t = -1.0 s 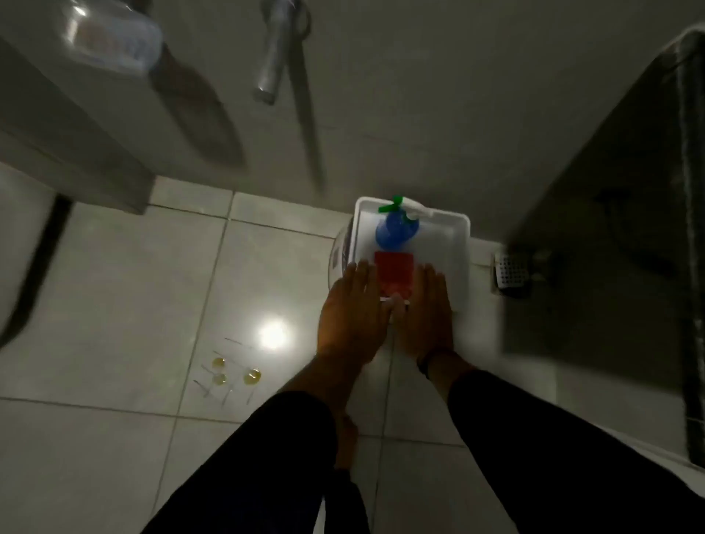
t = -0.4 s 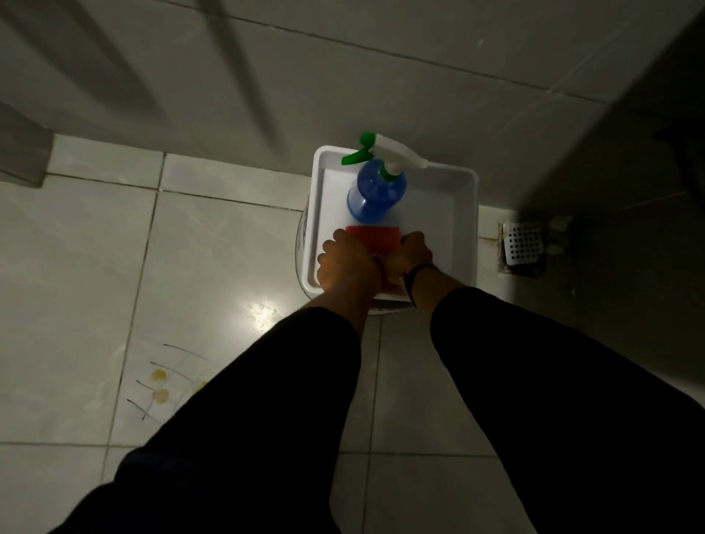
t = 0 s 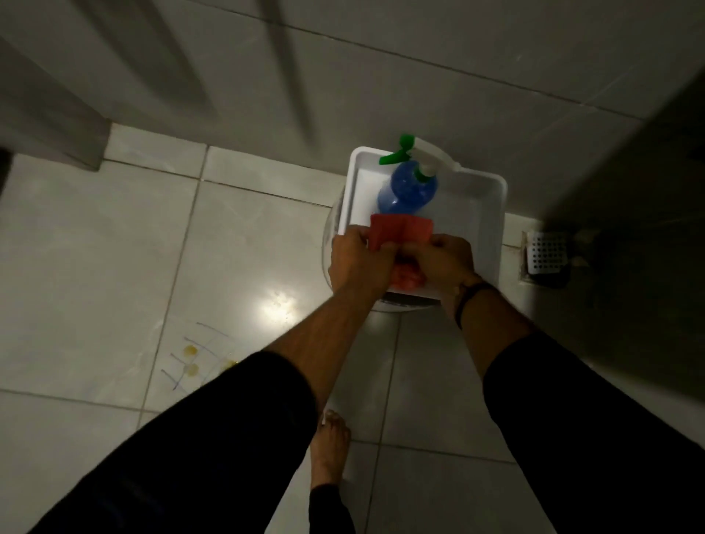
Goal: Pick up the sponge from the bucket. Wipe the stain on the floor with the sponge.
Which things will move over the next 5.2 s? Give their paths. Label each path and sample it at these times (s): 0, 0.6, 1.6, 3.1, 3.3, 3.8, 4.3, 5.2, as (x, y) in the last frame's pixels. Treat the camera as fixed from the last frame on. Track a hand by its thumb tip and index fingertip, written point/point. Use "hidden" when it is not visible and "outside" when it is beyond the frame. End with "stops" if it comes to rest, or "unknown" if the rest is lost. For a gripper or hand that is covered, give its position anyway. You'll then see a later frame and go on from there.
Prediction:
red sponge cloth: (401, 250) (242, 400) (182, 316) (194, 416) (195, 375) (242, 376) (255, 399) (160, 388)
left hand: (385, 240)/(374, 238) (167, 433)/(154, 417) (177, 423)/(143, 419) stops
right hand: (392, 249)/(402, 245) (242, 399)/(245, 376) (185, 333)/(173, 302) (202, 425)/(185, 411) (194, 381)/(177, 363) (246, 388)/(233, 368) (258, 399)/(241, 381) (167, 400)/(149, 386)

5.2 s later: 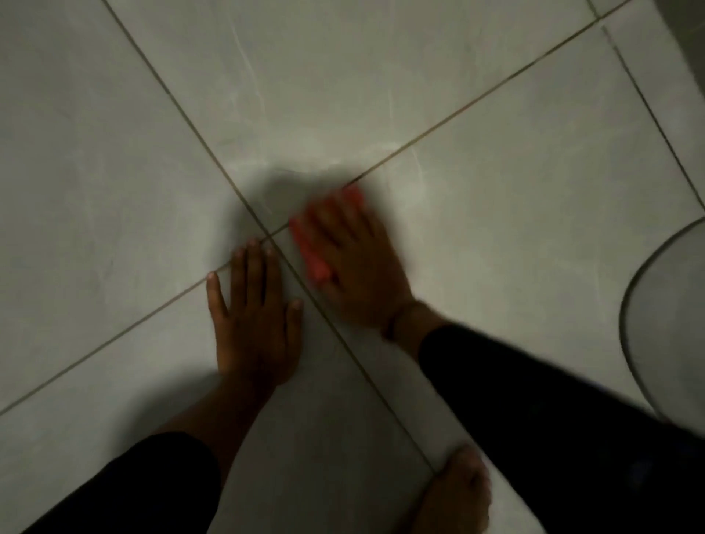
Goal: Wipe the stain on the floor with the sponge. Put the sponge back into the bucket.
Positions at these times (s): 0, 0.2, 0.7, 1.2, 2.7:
red sponge cloth: (334, 232) (416, 297) (391, 393) (372, 259) outside
left hand: (290, 298)/(257, 250) (290, 300)/(258, 251) (289, 300)/(258, 250) (293, 300)/(263, 250) outside
right hand: (319, 256)/(308, 214) (392, 321)/(383, 277) (386, 396)/(371, 352) (352, 278)/(352, 234) outside

